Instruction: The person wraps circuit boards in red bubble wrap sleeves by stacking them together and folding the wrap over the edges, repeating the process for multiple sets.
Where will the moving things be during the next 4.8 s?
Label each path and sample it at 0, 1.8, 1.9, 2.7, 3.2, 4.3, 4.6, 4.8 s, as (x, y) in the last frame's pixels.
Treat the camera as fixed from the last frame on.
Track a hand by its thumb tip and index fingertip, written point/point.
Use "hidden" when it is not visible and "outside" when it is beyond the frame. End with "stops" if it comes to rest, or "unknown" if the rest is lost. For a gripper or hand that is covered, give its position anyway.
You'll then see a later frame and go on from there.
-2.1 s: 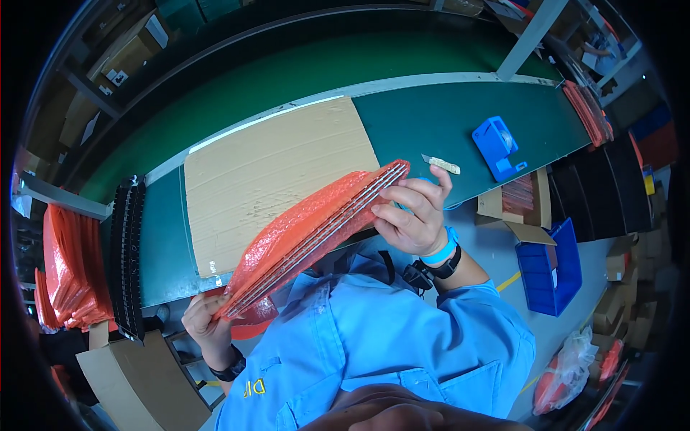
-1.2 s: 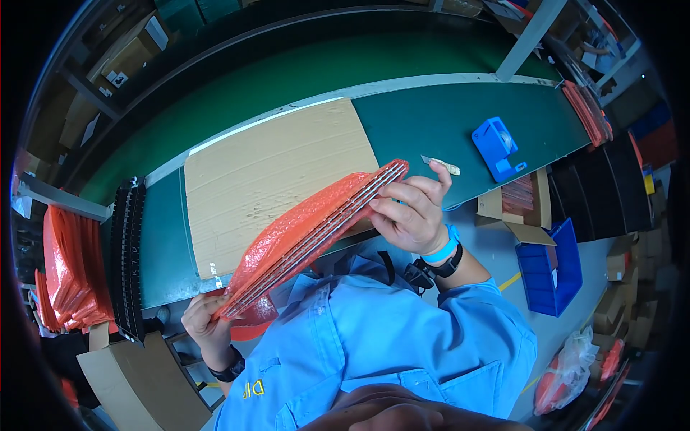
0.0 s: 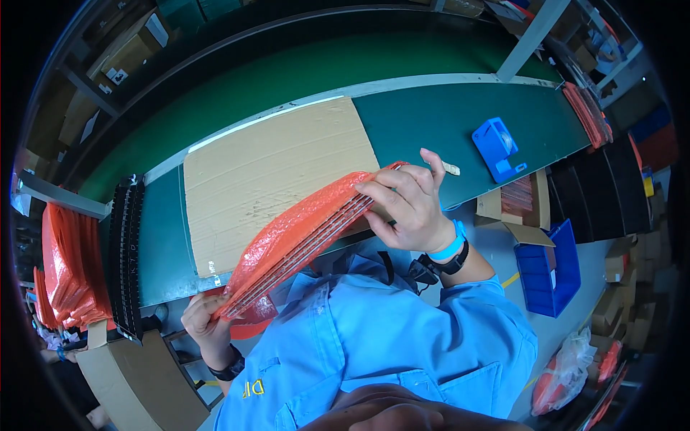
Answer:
stack of circuit boards in red bubble wrap: (308, 237) (307, 236) (307, 236) (307, 236) (307, 237) (300, 167) (300, 161) (294, 166)
long red bubble wrap strip: (252, 310) (252, 310) (252, 310) (252, 310) (252, 310) (261, 265) (249, 276) (249, 274)
left hand: (244, 308)/(226, 301) (243, 309)/(226, 303) (243, 310)/(226, 303) (245, 309)/(225, 303) (241, 308)/(227, 303) (246, 209)/(238, 215) (244, 206)/(245, 215) (247, 206)/(249, 213)
right hand: (369, 209)/(363, 194) (376, 203)/(380, 200) (377, 203)/(380, 201) (376, 202)/(377, 199) (371, 203)/(368, 191) (312, 103)/(311, 78) (297, 265)/(281, 257) (306, 264)/(295, 258)

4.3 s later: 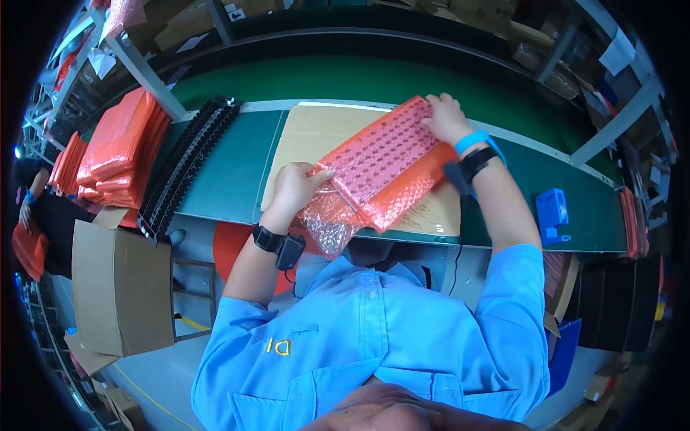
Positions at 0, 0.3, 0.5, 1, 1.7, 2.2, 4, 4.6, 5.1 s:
stack of circuit boards in red bubble wrap: (390, 162) (393, 157) (391, 157) (398, 154) (400, 151) (396, 156) (397, 158) (400, 146) (410, 150)
long red bubble wrap strip: (329, 224) (320, 228) (320, 228) (333, 232) (313, 259) (327, 254) (320, 244) (316, 234) (333, 206)
left hand: (329, 175)/(317, 178) (328, 173)/(322, 181) (330, 173)/(327, 181) (319, 208)/(306, 198) (227, 277)/(231, 280) (260, 266)/(255, 263) (278, 242)/(277, 245) (245, 234)/(243, 232) (227, 108)/(211, 86)
right hand: (419, 115)/(425, 94) (359, 240)/(350, 226) (366, 242)/(360, 232) (351, 203)/(340, 178) (371, 189)/(351, 167) (364, 192)/(344, 170) (363, 194)/(344, 172) (362, 202)/(342, 179) (351, 214)/(336, 190)

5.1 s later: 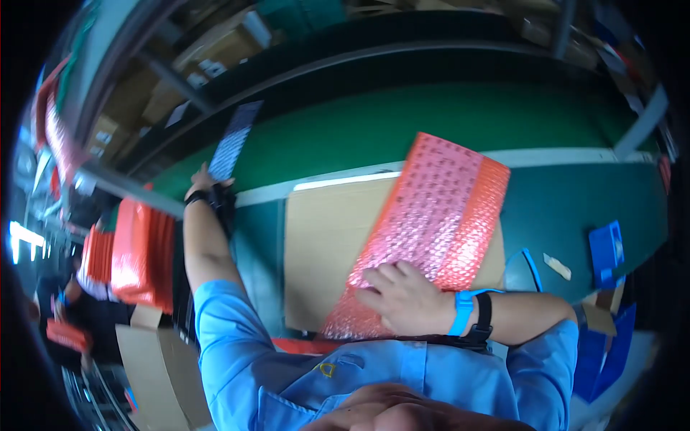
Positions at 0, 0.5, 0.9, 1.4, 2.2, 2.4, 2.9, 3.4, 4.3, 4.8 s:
stack of circuit boards in red bubble wrap: (440, 210) (439, 212) (451, 275) (436, 237) (443, 226) (449, 233) (448, 332) (440, 322) stops
white keyboard circuit board: (234, 140) (290, 101) (431, 206) (416, 225) (424, 219) (433, 220) (438, 364) (449, 377) hidden hidden
long red bubble wrap strip: (361, 307) (369, 320) (379, 349) stops
left hand: (227, 184)/(203, 162) (271, 150)/(256, 126) (387, 311)/(343, 261) (367, 279)/(345, 255) (372, 278)/(356, 255) (366, 279)/(350, 259) (333, 355)/(321, 350) (314, 350)/(312, 343) (319, 351)/(311, 345) (318, 347)/(307, 340)
right hand: (384, 311)/(361, 291) (368, 309)/(356, 281) (486, 153)/(467, 142) (470, 169)/(484, 169) (447, 138)/(447, 135) (461, 128)/(454, 115) (547, 339)/(572, 307) (513, 334)/(533, 308) (514, 342)/(532, 325) (511, 338)/(530, 318)

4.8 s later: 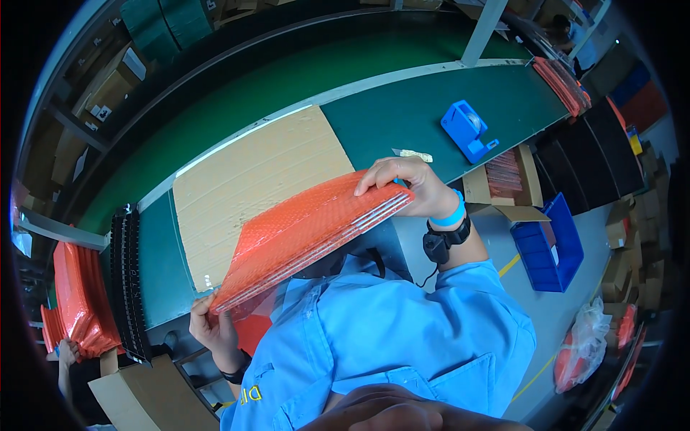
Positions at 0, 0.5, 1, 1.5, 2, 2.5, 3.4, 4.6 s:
stack of circuit boards in red bubble wrap: (307, 232) (308, 232) (270, 176) (307, 68) (280, 172) (280, 139) (283, 139) (287, 125)
white keyboard circuit board: hidden hidden (284, 188) (284, 71) hidden hidden hidden hidden
small utility knife: hidden hidden (412, 158) (412, 158) (412, 158) (412, 158) (409, 153) (364, 214)
long red bubble wrap strip: (259, 304) (259, 304) (245, 284) (280, 228) (287, 268) (281, 249) (289, 236) (290, 225)
left hand: (224, 301)/(212, 296) (224, 300)/(212, 295) (221, 262)/(214, 249) (246, 302)/(248, 295) (273, 311)/(275, 304) (258, 304)/(264, 293) (269, 234)/(270, 199) (264, 256)/(248, 201)
right hand: (372, 218)/(377, 191) (371, 219)/(378, 192) (341, 127)/(319, 81) (283, 29)/(271, 1) (275, 246)/(258, 217) (258, 201)/(249, 168) (421, 156)/(422, 159) (376, 216)/(380, 214)

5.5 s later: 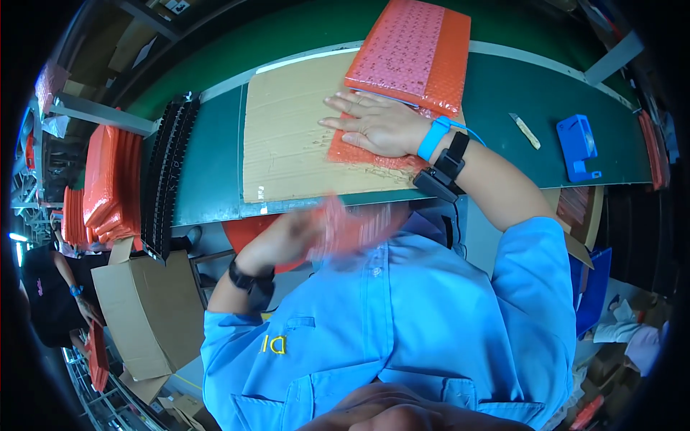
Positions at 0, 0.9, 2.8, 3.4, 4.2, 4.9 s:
stack of circuit boards in red bubble wrap: (412, 56) (413, 54) (399, 106) (393, 110) (387, 116) (386, 122)
long red bubble wrap strip: (354, 228) (308, 235) (348, 223) (347, 222) (345, 220) (357, 216)
left hand: (326, 229)/(332, 226) (291, 228)/(286, 233) (350, 177)/(353, 156) unknown
right hand: (345, 141)/(324, 118) (367, 151)/(377, 135) (594, 154)/(585, 169) (601, 189)/(595, 193) (371, 145)/(399, 133) (371, 134)/(387, 107)

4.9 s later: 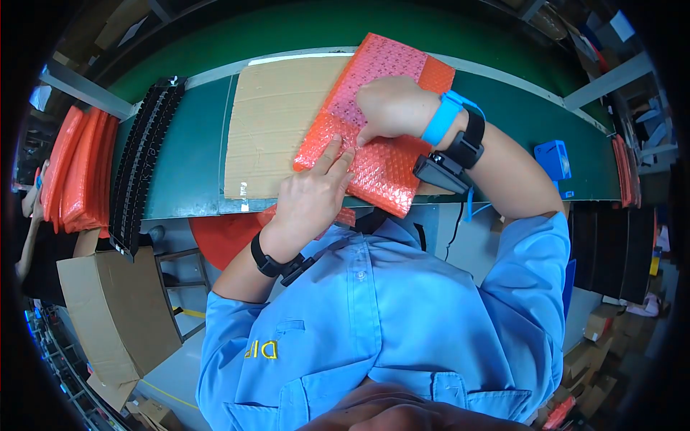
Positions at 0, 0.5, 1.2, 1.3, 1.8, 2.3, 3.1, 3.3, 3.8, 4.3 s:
stack of circuit boards in red bubble wrap: (375, 127) (374, 121) (387, 104) (393, 105) (351, 175) (353, 186) (347, 168) (303, 181) (58, 196) (76, 158)
long red bubble wrap strip: (341, 219) (343, 218) (321, 216) (314, 225) (273, 228) (273, 240) (272, 270) (265, 286) (144, 230) (128, 202)
left hand: (349, 176)/(349, 153) (348, 173)/(347, 150) (330, 177)/(286, 129) (321, 188)/(292, 144) (261, 206)/(246, 188) (254, 213)/(239, 195) (264, 215)/(258, 183) (222, 236)/(233, 204) (70, 245)/(67, 236) (62, 199)/(68, 194)
right hand: (360, 138)/(378, 113) (391, 48)/(412, 43) (406, 31)/(424, 5) (440, 46)/(450, 6) (433, 169)/(452, 133) (425, 189)/(430, 193) (445, 140)/(437, 120) (429, 139)/(403, 114) (393, 154)/(389, 155) (383, 167)/(385, 169)

